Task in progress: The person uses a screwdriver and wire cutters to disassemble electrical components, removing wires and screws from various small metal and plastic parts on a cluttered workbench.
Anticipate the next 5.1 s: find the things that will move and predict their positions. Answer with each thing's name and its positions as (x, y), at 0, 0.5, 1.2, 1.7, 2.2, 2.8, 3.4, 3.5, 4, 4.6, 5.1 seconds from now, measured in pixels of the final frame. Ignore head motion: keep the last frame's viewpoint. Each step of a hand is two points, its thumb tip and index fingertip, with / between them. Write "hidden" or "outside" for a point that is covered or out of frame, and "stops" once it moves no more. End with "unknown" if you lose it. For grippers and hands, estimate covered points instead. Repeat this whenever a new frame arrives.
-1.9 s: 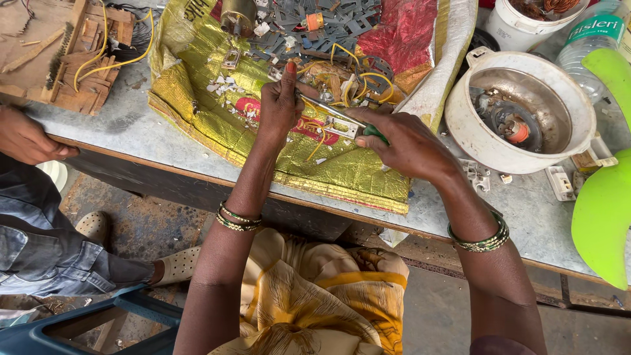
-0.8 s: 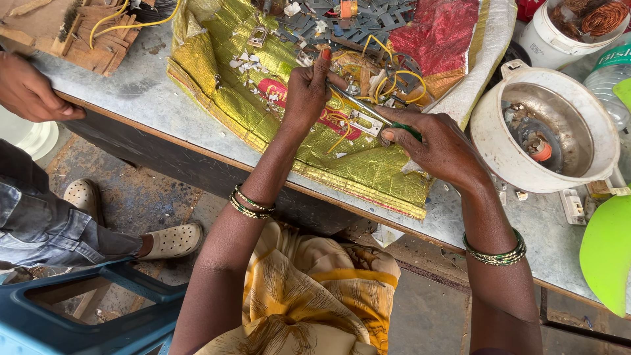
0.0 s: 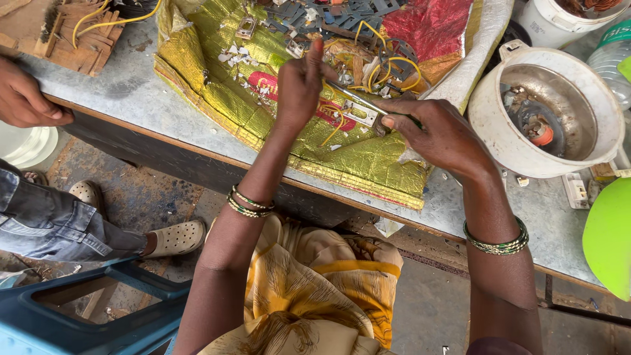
green-handled screwdriver: (380, 109) (382, 112) (379, 112) (381, 113) (376, 114) (408, 90) (367, 107) (383, 97) (416, 79) (393, 95) (402, 90)
small black electrical component: (323, 78) (323, 77) (324, 79) hidden hidden (326, 82) (347, 80) (350, 80) (369, 78) (357, 87) (347, 75)
white switch with yellow wire: (295, 48) (295, 48) (295, 48) (295, 48) (297, 45) (305, 58) stops
left hand: (320, 47)/(331, 81) (317, 47)/(337, 84) (323, 50)/(339, 84) (328, 51)/(335, 82) (326, 58)/(326, 80) (321, 50)/(342, 87) (358, 76)/(362, 108) (361, 79)/(364, 99) (367, 90)/(367, 73) (359, 77)/(364, 86) (355, 71)/(364, 71)
right hand: (384, 119)/(373, 100) (387, 121)/(376, 104) (388, 125)/(377, 105) (384, 123)/(374, 105) (379, 123)/(372, 104) (379, 115)/(384, 104) (361, 106)/(365, 103) (370, 102)/(374, 100) (383, 91)/(383, 94) (363, 103)/(359, 108) (372, 99)/(379, 91)

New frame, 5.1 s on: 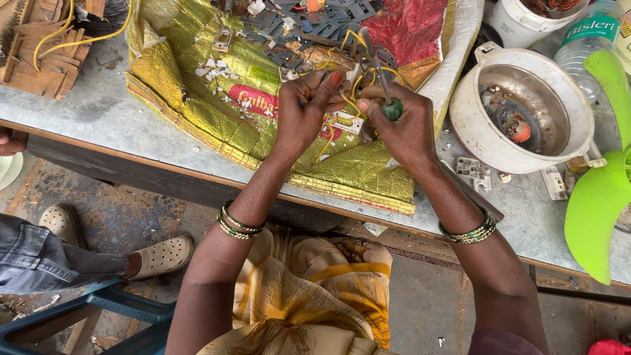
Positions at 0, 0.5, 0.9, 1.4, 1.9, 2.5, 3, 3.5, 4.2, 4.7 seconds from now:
green-handled screwdriver: (386, 95) (366, 113) (368, 116) (377, 103) (389, 103) (386, 108) (384, 111) stops
small black electrical component: (330, 81) (348, 93) (348, 92) (352, 91) (312, 69) (304, 60) (304, 59) (307, 60) (322, 70) (309, 64)
left hand: (337, 77)/(347, 76) (351, 92)/(356, 84) (351, 92)/(355, 83) (353, 99)/(354, 76) (319, 70)/(328, 68) (311, 62)/(315, 51) (311, 61)/(315, 50) (312, 63)/(316, 51) (326, 73)/(328, 57) (312, 64)/(318, 56)
right hand: (357, 105)/(363, 97) (357, 104)/(361, 95) (366, 109)/(363, 97) (363, 103)/(369, 102) (383, 117)/(381, 93) (391, 121)/(378, 98) (393, 117)/(379, 105) (392, 118)/(378, 106) (387, 119)/(377, 103) (392, 119)/(378, 105)

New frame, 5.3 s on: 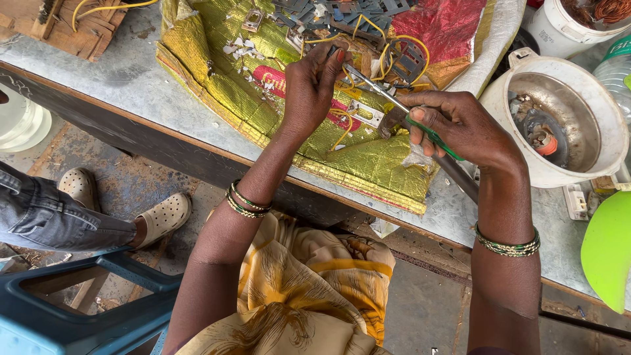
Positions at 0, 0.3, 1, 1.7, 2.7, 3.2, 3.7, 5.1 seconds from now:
green-handled screwdriver: (406, 110) (407, 112) (399, 105) (387, 132) (375, 138) (381, 143) (385, 144) (369, 122)
small black electrical component: (335, 53) (339, 56) (337, 54) (324, 110) (307, 121) (311, 124) stops
white switch with yellow wire: (295, 40) (295, 40) (295, 40) (309, 45) (297, 63) (294, 58) stops
left hand: (340, 55)/(344, 47) (343, 57)/(345, 48) (345, 55)/(345, 47) (330, 99)/(324, 101) (312, 133)/(315, 116) (310, 136)/(314, 121) (311, 139)/(316, 126) (314, 135)/(313, 129)
right hand: (414, 114)/(399, 101) (412, 116)/(400, 101) (401, 115)/(393, 101) (387, 140)/(382, 127) (380, 149)/(373, 133) (390, 152)/(380, 138) (389, 158)/(381, 138) (378, 137)/(371, 118)

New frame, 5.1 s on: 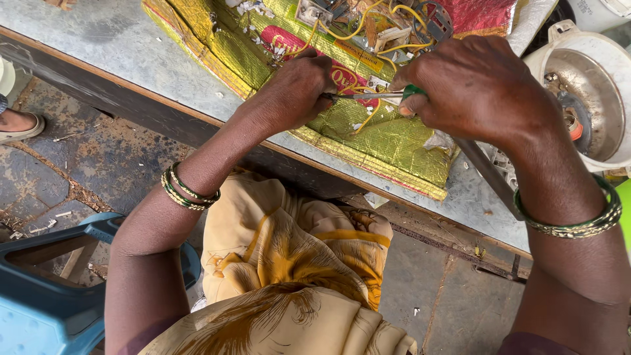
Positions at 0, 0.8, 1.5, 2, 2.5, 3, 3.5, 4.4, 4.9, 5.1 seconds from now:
green-handled screwdriver: (399, 94) (376, 73) (386, 57) (378, 63) (381, 60) (351, 53) (350, 55) (336, 44) (335, 53) (328, 59)
small black electrical component: (326, 97) (317, 89) stops
left hand: (328, 105)/(328, 98) (333, 97)/(338, 66) (355, 86)/(359, 73) (315, 100)/(315, 85) (318, 99)/(318, 86) (314, 101)/(316, 86) (315, 98)/(316, 84) (316, 98)/(314, 90) stops
right hand: (409, 111)/(401, 89) (391, 81)/(382, 44) (353, 41)/outside outside/(416, 25) outside/(436, 17) outside/(385, 19) outside/(381, 28) outside/(355, 7) outside/(351, 24) outside/(343, 39)

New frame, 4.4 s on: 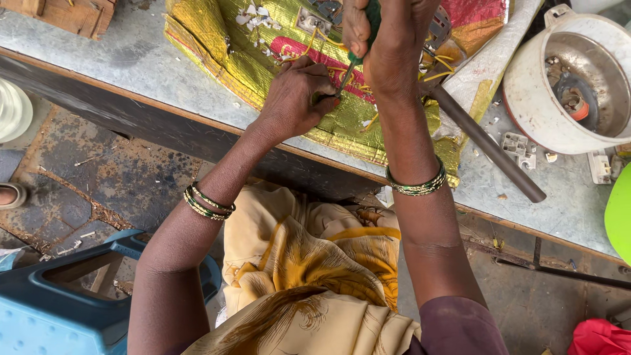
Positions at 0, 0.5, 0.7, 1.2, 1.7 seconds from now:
green-handled screwdriver: (356, 54) (357, 63) (352, 70) (392, 79) (396, 64)
right hand: outside/(372, 19) outside/(371, 35) (363, 3)/(364, 50) (398, 62)/(417, 55) (409, 65)/(417, 52)

